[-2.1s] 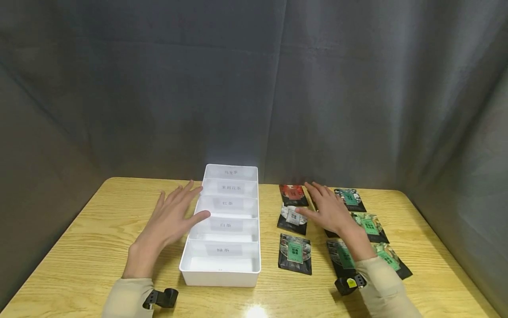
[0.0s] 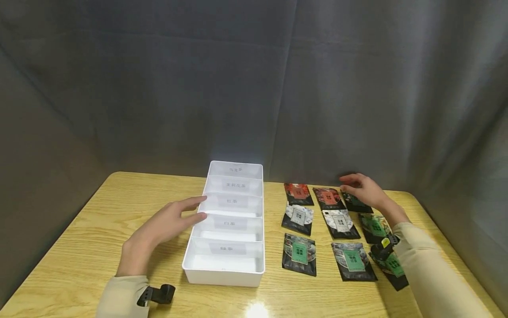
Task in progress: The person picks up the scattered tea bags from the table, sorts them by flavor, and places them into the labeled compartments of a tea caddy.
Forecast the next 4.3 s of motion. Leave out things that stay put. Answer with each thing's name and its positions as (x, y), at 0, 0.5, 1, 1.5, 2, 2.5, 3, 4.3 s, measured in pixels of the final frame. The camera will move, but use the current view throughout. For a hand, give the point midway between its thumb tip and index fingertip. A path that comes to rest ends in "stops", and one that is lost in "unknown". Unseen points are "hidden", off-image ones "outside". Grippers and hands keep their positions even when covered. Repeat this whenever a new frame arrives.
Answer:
light green and black tea bag: (375, 228) (375, 228) (375, 228) (375, 228) (375, 228) (377, 228) (376, 226) (330, 185)
right hand: (336, 182) (345, 193) (362, 203) (373, 212) (375, 215) (376, 215) (378, 216) (339, 174)

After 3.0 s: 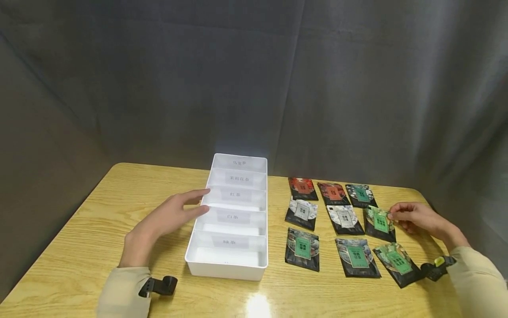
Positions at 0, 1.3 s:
light green and black tea bag: (380, 223) (335, 181)
right hand: (382, 213) (345, 170)

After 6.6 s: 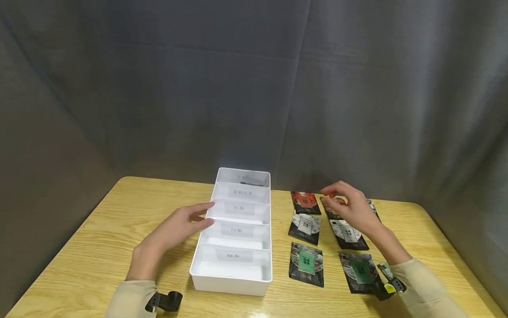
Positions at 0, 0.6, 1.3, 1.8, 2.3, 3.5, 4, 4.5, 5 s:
light green and black tea bag: hidden (404, 278) (404, 278) (404, 278) (404, 278) (408, 282) (405, 274) (391, 254) (371, 231)
right hand: (319, 195) (341, 211) (368, 235) (382, 249) (389, 253) (398, 259) (399, 251) (393, 235) (375, 214)

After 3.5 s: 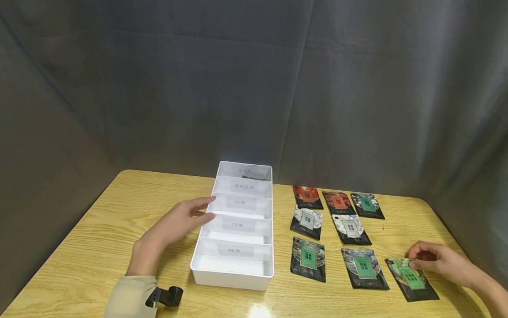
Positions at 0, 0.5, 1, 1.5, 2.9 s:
light green and black tea bag: (411, 278) (408, 270) (394, 250) (374, 227) (294, 174)
right hand: (400, 255) (402, 247) (396, 231) (379, 210) (304, 165)

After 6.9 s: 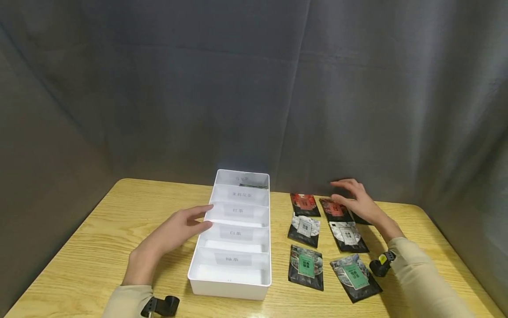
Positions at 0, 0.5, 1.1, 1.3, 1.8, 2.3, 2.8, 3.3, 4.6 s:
teal and black floral tea bag: (363, 216) (363, 216) (363, 216) (363, 216) (363, 216) (364, 212) (366, 215) (368, 207) (322, 185)
right hand: (328, 189) (340, 195) (352, 199) (356, 201) (361, 201) (363, 201) (367, 202) (372, 194) (331, 171)

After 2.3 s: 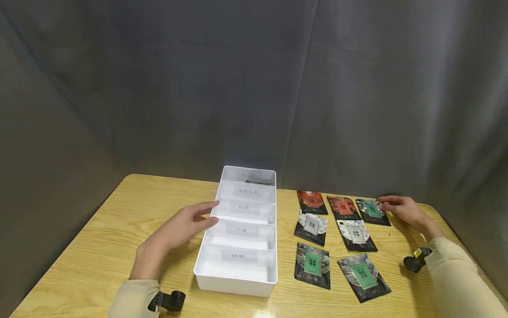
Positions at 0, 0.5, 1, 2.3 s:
teal and black floral tea bag: (373, 211) (375, 214) (377, 206) (330, 182)
right hand: (372, 200) (376, 200) (381, 192) (339, 168)

